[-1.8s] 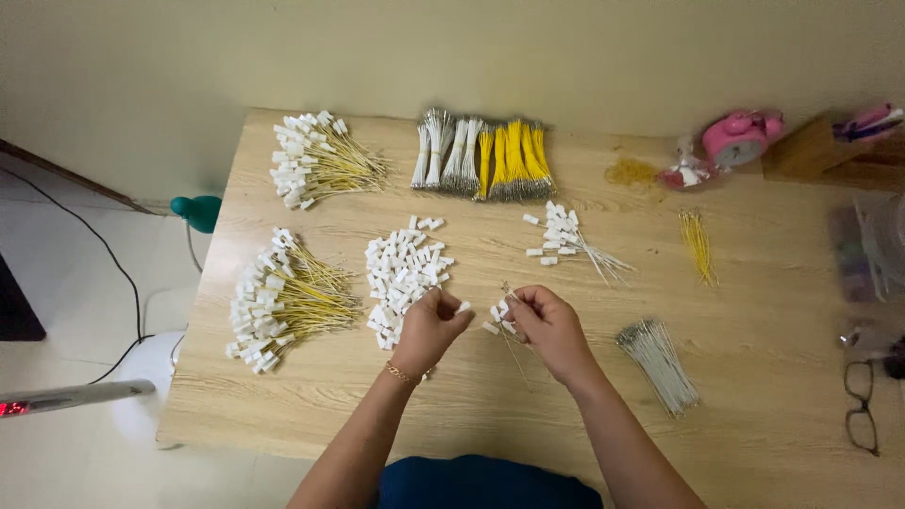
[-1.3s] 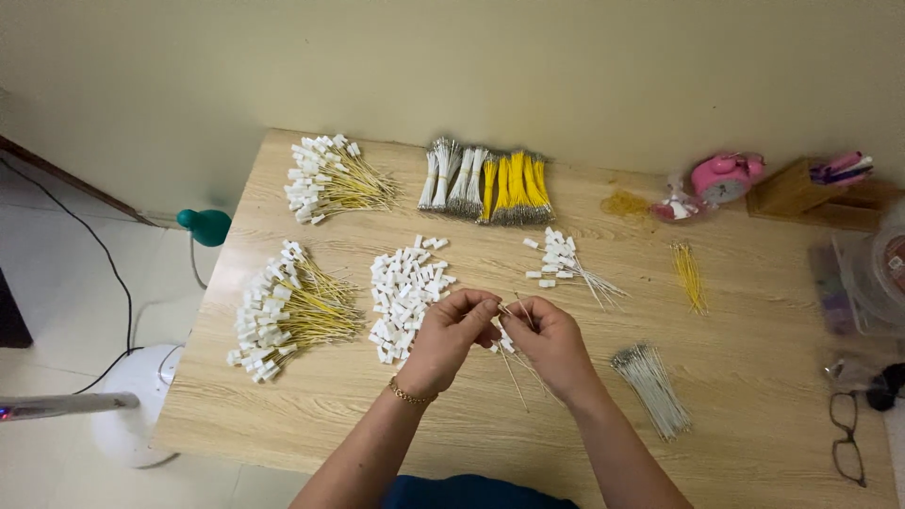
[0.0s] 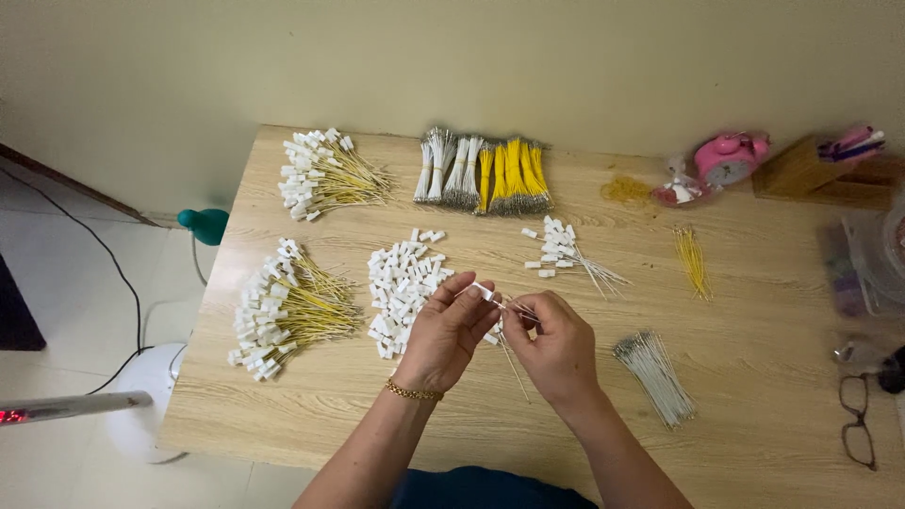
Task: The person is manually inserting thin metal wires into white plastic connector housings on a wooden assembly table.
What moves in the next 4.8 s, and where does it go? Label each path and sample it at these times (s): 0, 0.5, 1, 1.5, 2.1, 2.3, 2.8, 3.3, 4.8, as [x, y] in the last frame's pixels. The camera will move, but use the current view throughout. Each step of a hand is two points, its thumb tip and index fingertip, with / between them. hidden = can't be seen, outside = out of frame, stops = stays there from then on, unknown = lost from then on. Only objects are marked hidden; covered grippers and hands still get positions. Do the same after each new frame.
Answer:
small bunch of thin white wires: [519, 311] [518, 305] [513, 307] [518, 327] [530, 275] [528, 268] [506, 282] [510, 298] [517, 316]
white connector housing: hidden hidden hidden hidden [455, 227] [459, 239] [467, 269] [474, 280] hidden
left hand: [472, 288]/[470, 277] [478, 292]/[475, 277] [489, 303]/[485, 292] [454, 261]/[448, 244] [458, 233]/[451, 225] [464, 242]/[458, 225] [452, 265]/[451, 250] [463, 277]/[466, 261] [456, 260]/[453, 244]
right hand: [509, 313]/[511, 314] [507, 310]/[505, 307] [508, 314]/[506, 314] [515, 331]/[516, 335] [528, 279]/[523, 268] [514, 272]/[511, 266] [493, 289]/[489, 286] [501, 303]/[496, 298] [516, 324]/[515, 321]

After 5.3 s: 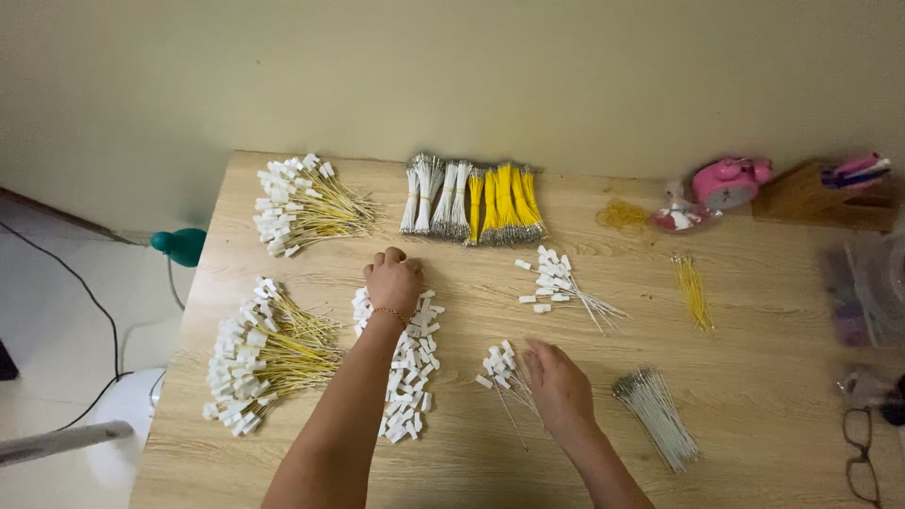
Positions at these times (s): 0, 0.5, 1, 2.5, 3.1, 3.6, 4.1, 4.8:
small bunch of thin white wires: [516, 350] [518, 340] [501, 367] [525, 375] hidden hidden hidden hidden
white connector housing: hidden [456, 314] [464, 348] [506, 361] hidden hidden hidden hidden
bunch of white wires with connectors: [498, 363] [498, 363] [498, 363] [498, 363] [499, 352] [530, 311] [542, 305] [542, 305]
bunch of white wires with metal tips: hidden hidden hidden hidden hidden hidden [673, 378] [696, 364]
left hand: [420, 269]/[417, 265] [448, 315]/[449, 298] [449, 346]/[456, 337] [497, 357]/[495, 357] [469, 369]/[466, 352] [456, 352]/[457, 337] [466, 361]/[468, 349] [457, 377]/[460, 366]
right hand: [528, 355]/[531, 342] [501, 344]/[495, 337] [492, 376]/[491, 371] [516, 377]/[519, 378] [517, 367]/[517, 360] [546, 324]/[550, 319] [662, 385]/[680, 377] [702, 379]/[696, 375]

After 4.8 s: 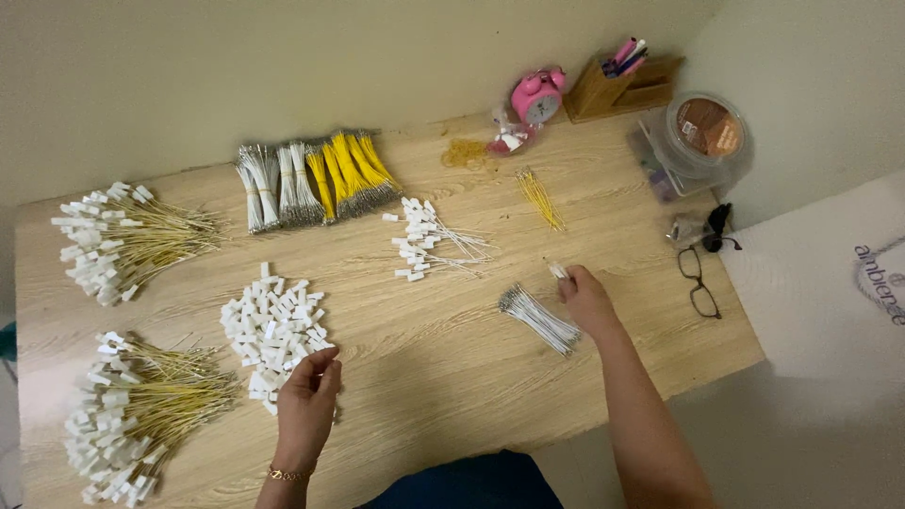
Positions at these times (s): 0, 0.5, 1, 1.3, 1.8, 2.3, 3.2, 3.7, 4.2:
bunch of white wires with metal tips: [557, 271] [463, 326] [401, 342] [407, 314] [380, 286] [341, 345] [349, 350] [405, 319] [395, 307]
white connector housing: hidden hidden hidden hidden [274, 275] [303, 362] [319, 369] [367, 360] [374, 366]
left hand: [337, 367]/[340, 355] [351, 341]/[359, 314] [291, 316]/[294, 304] [268, 286]/[253, 286] [268, 282]/[277, 272] [271, 354]/[309, 343] [292, 359]/[321, 350] [368, 350]/[372, 354] [312, 307]/[302, 298]
right hand: [564, 282]/[560, 281] [479, 332]/[473, 343] [408, 354]/[407, 366] [401, 328]/[402, 335] [370, 297]/[370, 306] [336, 370]/[349, 376] [344, 373]/[350, 370] [405, 334]/[408, 340] [395, 317]/[393, 315]

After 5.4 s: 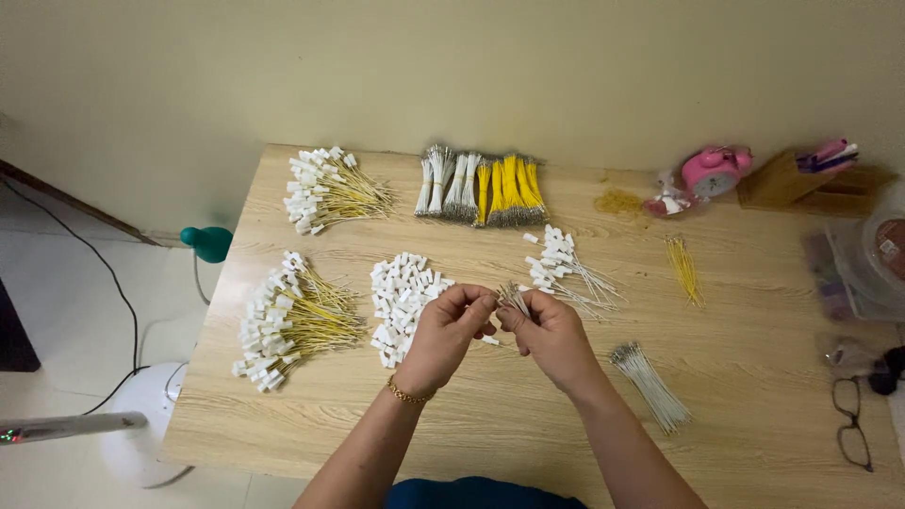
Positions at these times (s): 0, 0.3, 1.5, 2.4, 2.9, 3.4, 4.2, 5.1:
bunch of white wires with metal tips: [515, 300] [522, 296] [524, 309] [514, 329] [527, 334] [527, 291] [517, 306] [531, 303]
white connector housing: [495, 298] [498, 302] [490, 305] [500, 332] stops
left hand: [489, 301]/[494, 299] [488, 298]/[497, 303] [474, 288]/[483, 298] [498, 315]/[492, 322] [451, 283]/[449, 283] [490, 283]/[495, 275] [485, 304]/[490, 303] [483, 292]/[492, 296]
right hand: [502, 309]/[505, 316] [510, 300]/[506, 310] [508, 318]/[511, 313] [513, 338]/[514, 338] [523, 331]/[521, 337] [524, 303]/[521, 301] [502, 314]/[502, 313] [518, 317]/[519, 315]

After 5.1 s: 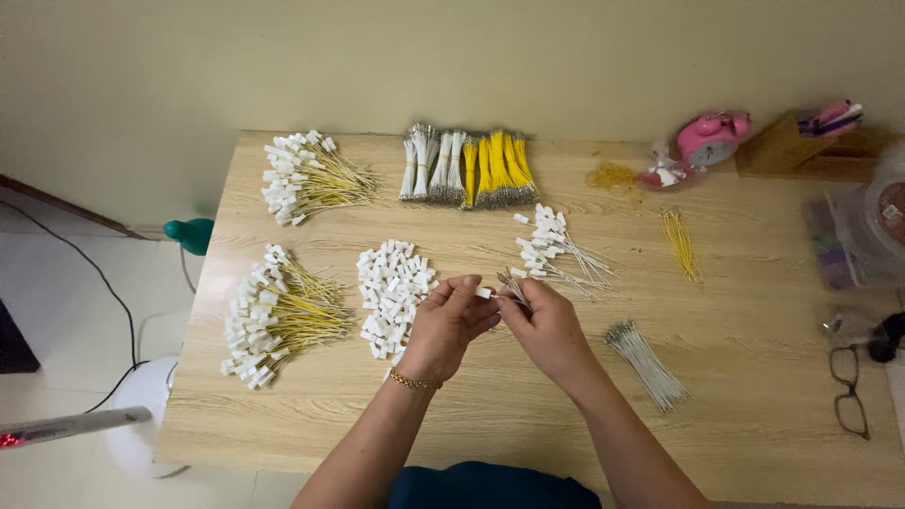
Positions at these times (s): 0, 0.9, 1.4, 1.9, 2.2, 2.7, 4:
bunch of white wires with metal tips: [513, 288] [517, 313] [544, 299] [623, 300] [662, 316] [690, 324] [614, 306]
white connector housing: [484, 293] [508, 310] stops
white connector housing: hidden hidden hidden [538, 263] [601, 285] [648, 293] [587, 295]
left hand: [464, 279]/[474, 282] [453, 268]/[442, 259] [435, 266]/[426, 267] [531, 257]/[536, 244] [593, 271]/[603, 266] [636, 283]/[641, 272] [581, 291]/[578, 283]
right hand: [500, 304]/[501, 302] [517, 321]/[523, 328] [543, 310]/[535, 301] [607, 305]/[602, 298] [640, 311]/[634, 314] [668, 323]/[667, 326] [602, 307]/[601, 306]

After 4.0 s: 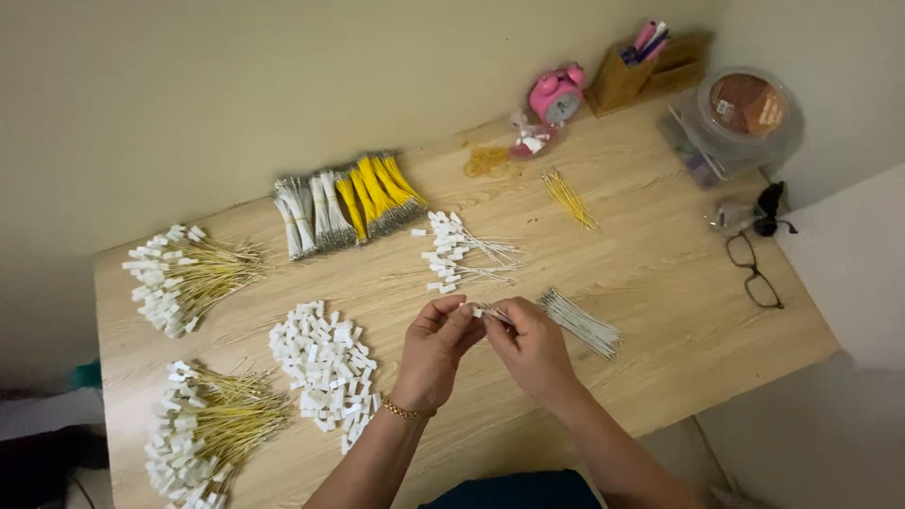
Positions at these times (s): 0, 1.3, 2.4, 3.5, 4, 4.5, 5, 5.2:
bunch of white wires with metal tips: [499, 315] [533, 295] [574, 307] [581, 318] [506, 324] [489, 317] [475, 307] [475, 307]
white connector housing: hidden hidden [534, 296] [573, 321] [467, 322] [467, 322] [467, 322] hidden
white connector housing: hidden hidden hidden hidden hidden hidden [420, 308] [448, 306]
left hand: [467, 309]/[465, 300] [364, 321]/[356, 324] [510, 283]/[518, 277] [547, 299]/[540, 309] [381, 320]/[377, 314] [377, 343]/[370, 342] [409, 302]/[413, 308] [432, 297]/[440, 295]
right hand: [488, 321]/[487, 320] [522, 304]/[524, 304] [556, 314]/[562, 309] [578, 324]/[574, 323] [504, 332]/[504, 328] [488, 325]/[485, 327] [478, 317]/[472, 309] [476, 320]/[471, 308]

